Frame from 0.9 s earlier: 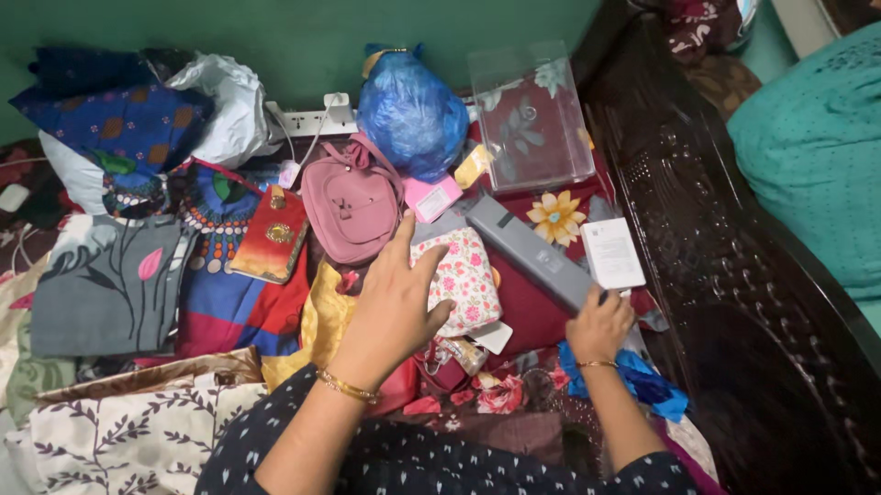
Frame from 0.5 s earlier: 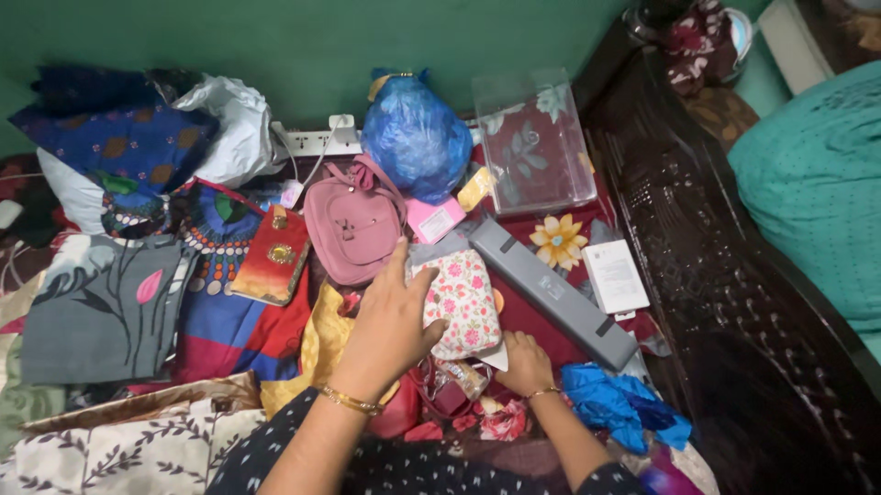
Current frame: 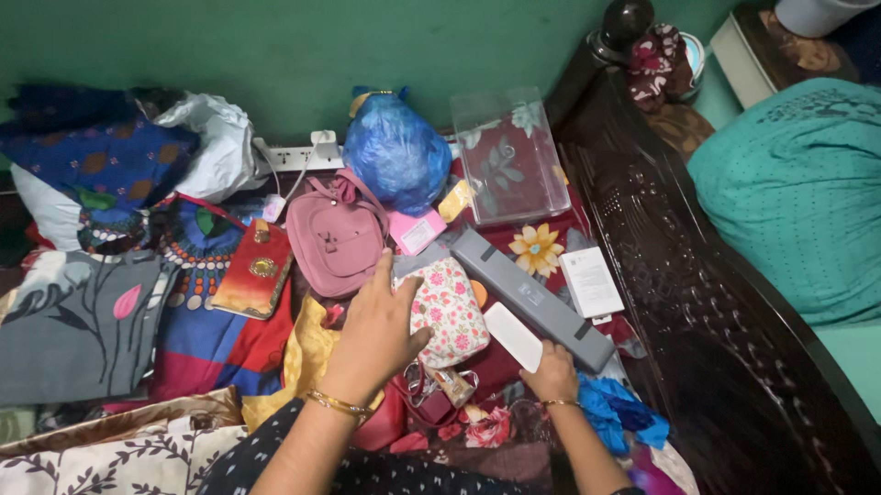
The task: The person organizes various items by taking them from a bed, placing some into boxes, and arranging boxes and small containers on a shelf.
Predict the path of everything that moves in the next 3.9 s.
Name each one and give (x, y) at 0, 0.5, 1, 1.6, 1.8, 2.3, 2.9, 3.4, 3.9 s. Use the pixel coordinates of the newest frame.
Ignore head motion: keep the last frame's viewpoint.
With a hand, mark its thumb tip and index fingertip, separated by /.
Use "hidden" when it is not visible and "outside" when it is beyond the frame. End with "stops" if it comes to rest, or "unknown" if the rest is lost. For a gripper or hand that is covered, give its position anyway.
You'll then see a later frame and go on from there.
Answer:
floral zip pouch: (446, 312) (444, 313) (488, 289) (550, 325) (560, 346) (591, 368) (550, 396) (604, 321) (606, 279)
left hand: (426, 335)/(415, 279) (425, 338)/(415, 280) (455, 295)/(403, 245) (456, 281)/(465, 270) (473, 285)/(478, 289) (497, 334)/(494, 328) (529, 366)/(531, 344) (441, 302)/(437, 274) (428, 285)/(413, 253)
right hand: (521, 373)/(540, 343) (463, 352)/(439, 332) (546, 330)/(520, 304) (620, 345)/(614, 311) (641, 357)/(634, 325) (683, 365)/(679, 340) (576, 414)/(597, 353) (632, 321)/(645, 308) (450, 369)/(464, 342)

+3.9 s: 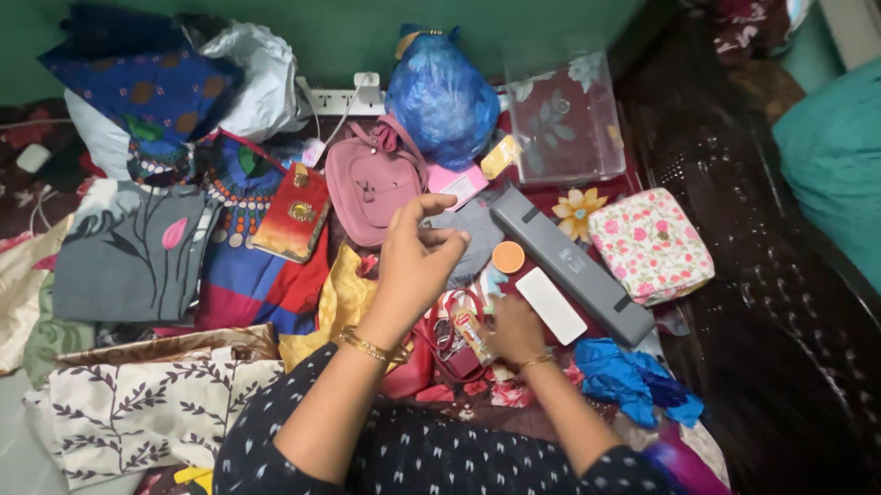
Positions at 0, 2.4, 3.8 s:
red leather handbag: (410, 368) (703, 310) (649, 370)
left hand: (463, 237)/(449, 202) (593, 332)/(606, 315) (474, 274)/(473, 257)
right hand: (477, 327)/(492, 301) (794, 334)/(814, 316) (740, 391)/(756, 363)

